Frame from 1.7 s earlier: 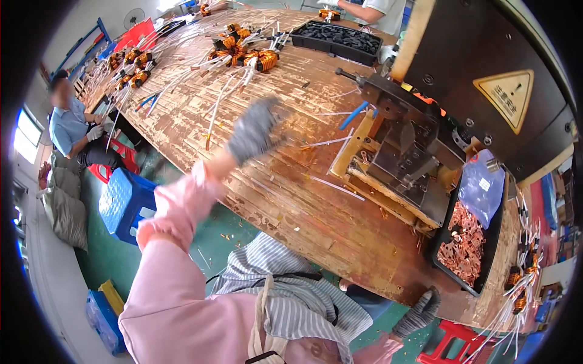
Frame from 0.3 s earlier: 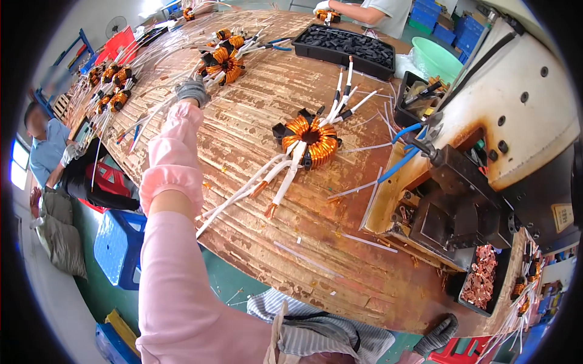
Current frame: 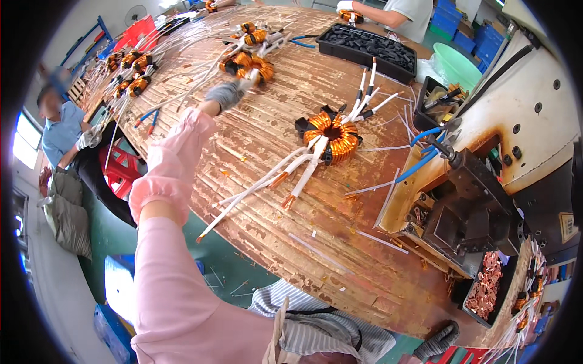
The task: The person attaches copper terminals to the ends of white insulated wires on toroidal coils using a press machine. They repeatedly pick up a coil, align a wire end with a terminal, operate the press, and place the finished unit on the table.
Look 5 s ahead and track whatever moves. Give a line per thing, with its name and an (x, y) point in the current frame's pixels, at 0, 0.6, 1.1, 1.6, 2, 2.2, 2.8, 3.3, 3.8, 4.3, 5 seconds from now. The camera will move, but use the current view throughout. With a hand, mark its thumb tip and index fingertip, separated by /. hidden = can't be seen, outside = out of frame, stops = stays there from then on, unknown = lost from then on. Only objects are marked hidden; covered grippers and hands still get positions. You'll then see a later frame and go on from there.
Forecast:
copper toroidal coil with white wires: (330, 136) (330, 136) (330, 136) (330, 136) (330, 136) (330, 136) (330, 136) (330, 136) (330, 136) (330, 136) (366, 221)
copper toroidal coil with white wires: (248, 67) (306, 129) stops
copper toroidal coil with white wires: (236, 56) (236, 56) (237, 62) (250, 75) (242, 125) stops
copper toroidal coil with white wires: (255, 37) (255, 37) (257, 38) (256, 50) (262, 83) stops
copper toroidal coil with white wires: (247, 28) (247, 28) (247, 28) (247, 28) (247, 28) (247, 28) (236, 47) (229, 58) (193, 106) (199, 106) (199, 106)
left hand: (244, 92)/(238, 86) (234, 91)/(232, 73) (198, 95)/(192, 88) (221, 115)/(219, 111) (177, 184)/(181, 167) (150, 117)/(159, 107) (172, 113)/(166, 113) (160, 76)/(155, 74) (81, 146)/(80, 131) (347, 210)/(347, 181) (329, 248)/(331, 229)

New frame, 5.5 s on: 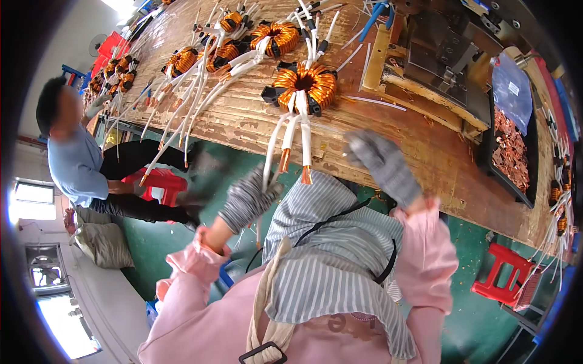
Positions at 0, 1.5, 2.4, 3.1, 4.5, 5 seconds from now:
copper toroidal coil with white wires: (303, 87) (284, 18) (351, 78) (316, 54) (325, 46) (324, 46)
left hand: (279, 184)/(270, 161) (229, 51)/(303, 21) (312, 105)/(333, 79) (290, 85)/(328, 62) (298, 67)/(328, 39) (295, 69)/(323, 40)
right hand: (357, 142)/(353, 141) (332, 88)/(322, 81) (453, 164)/(456, 167) (503, 148)/(506, 139) (444, 141)/(434, 130) (461, 134)/(443, 128)

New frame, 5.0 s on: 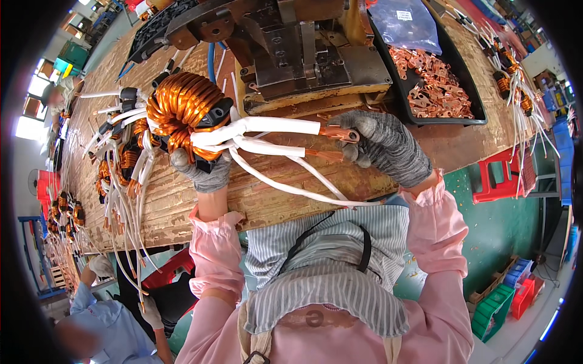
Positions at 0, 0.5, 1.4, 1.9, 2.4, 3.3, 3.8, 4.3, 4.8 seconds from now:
copper toroidal coil with white wires: (188, 114) (186, 113) (171, 130) (175, 126) stops
copper ring terminal: (344, 135) (330, 119) (315, 82) (314, 71) (312, 68) (312, 63) (311, 62) (296, 71) (295, 73)
left hand: (171, 164)/(181, 111) (171, 162)/(187, 109) (166, 173)/(175, 131) (170, 165)/(176, 126) (168, 166)/(173, 126) (159, 164)/(168, 129) (164, 161)/(167, 130) (205, 154)/(167, 136) (159, 166)/(170, 127)
right hand: (354, 126)/(335, 124) (344, 121)/(338, 107) (338, 75)/(328, 66) (333, 63)/(323, 57) (331, 57)/(321, 53) (325, 54)/(319, 51) (327, 55)/(321, 52) (346, 45)/(341, 45) (372, 39)/(366, 38)

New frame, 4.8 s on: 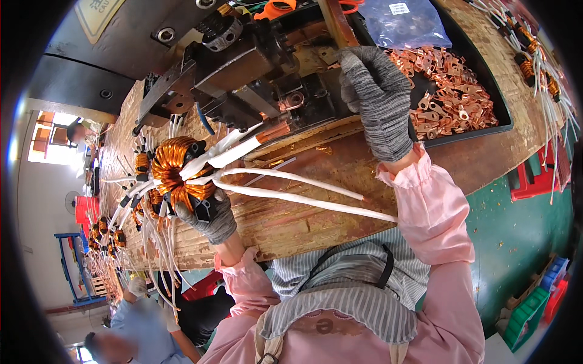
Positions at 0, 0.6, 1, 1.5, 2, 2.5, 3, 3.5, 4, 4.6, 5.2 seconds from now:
copper toroidal coil with white wires: (182, 172) (186, 187) (183, 217) (201, 181) (191, 172) (187, 169) (193, 162) (188, 168) (186, 171) (178, 177) (175, 170)
copper ring terminal: (291, 101) hidden hidden hidden (322, 174) (321, 169) (331, 165) (324, 172) (311, 165) hidden hidden
copper ring terminal: hidden hidden hidden hidden hidden (344, 148) (318, 140) (308, 153) (313, 146) (294, 117) (288, 105)
left hand: (175, 212)/(182, 174) (173, 223)/(185, 180) (193, 230)/(210, 183) (195, 208)/(222, 164) (185, 205)/(213, 157) (171, 212)/(193, 156) (185, 197)/(210, 153) (175, 210)/(200, 153) (175, 212)/(195, 157) (169, 213)/(181, 158) (165, 195)/(174, 153)
right hand: (347, 59)/(343, 58) (289, 204)/(274, 184) (293, 217)/(283, 196) (381, 132)/(392, 124) (424, 73)/(432, 71) (341, 158)/(343, 140) (333, 141)/(324, 125) (323, 149)/(313, 135) (326, 144)/(313, 132) (313, 107)/(308, 99) (301, 90)/(295, 87)

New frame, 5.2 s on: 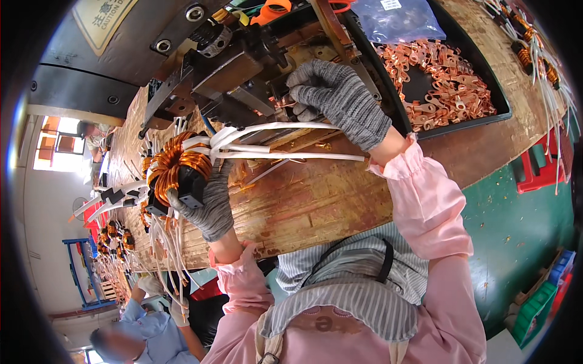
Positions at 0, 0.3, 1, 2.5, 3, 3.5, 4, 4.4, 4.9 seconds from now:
copper toroidal coil with white wires: (179, 170) (178, 171) (179, 172) (178, 172) (174, 199) (176, 242) (183, 269) (233, 246) (500, 183)
copper ring terminal: hidden hidden hidden hidden (298, 173) (310, 225) (330, 255) hidden hidden
copper ring terminal: (283, 104) (285, 106) (288, 98) (288, 98) (287, 148) (343, 233) (356, 273) hidden hidden
left hand: (170, 194)/(179, 154) (168, 196)/(178, 155) (170, 198)/(180, 158) (172, 198)/(179, 156) (172, 246)/(176, 185) (176, 274)/(178, 216) (190, 287)/(188, 229) (225, 301)/(228, 232) (387, 314)/(437, 214)
right hand: (295, 88)/(290, 86) (297, 94)/(293, 90) (324, 63)/(319, 65) (343, 51)/(338, 54) (301, 152)/(291, 131) (340, 224)/(325, 215) (341, 262)/(320, 251) (361, 279)/(350, 250) (458, 251)/(455, 236)

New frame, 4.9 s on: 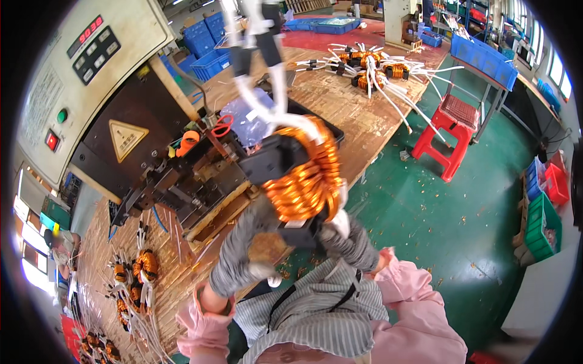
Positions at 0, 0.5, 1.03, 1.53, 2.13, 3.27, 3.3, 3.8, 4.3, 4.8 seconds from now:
copper toroidal coil with white wires: (299, 173) (373, 86) (365, 60) (336, 77) stops
copper toroidal coil with white wires: (146, 266) (146, 266) (146, 266) (146, 266) (145, 269) (176, 285) (176, 284) (171, 280) (158, 275) (160, 272)
left hand: (272, 277)/(264, 208) (281, 289)/(273, 265) (280, 289)/(273, 266) (278, 281)/(270, 263) (156, 295)/(143, 289) (230, 339)/(219, 332) (230, 341)/(219, 334) (254, 332)/(250, 327) (282, 254)/(294, 241) (210, 306)/(220, 289)
right hand: (324, 232)/(321, 227) (385, 126)/(382, 131) (361, 63)/(359, 64) (366, 101)/(362, 98) (333, 200)/(333, 195) (203, 301)/(208, 304) (204, 300)/(208, 304) (183, 283)/(187, 287) (168, 277)/(175, 276) (173, 270)/(180, 273)

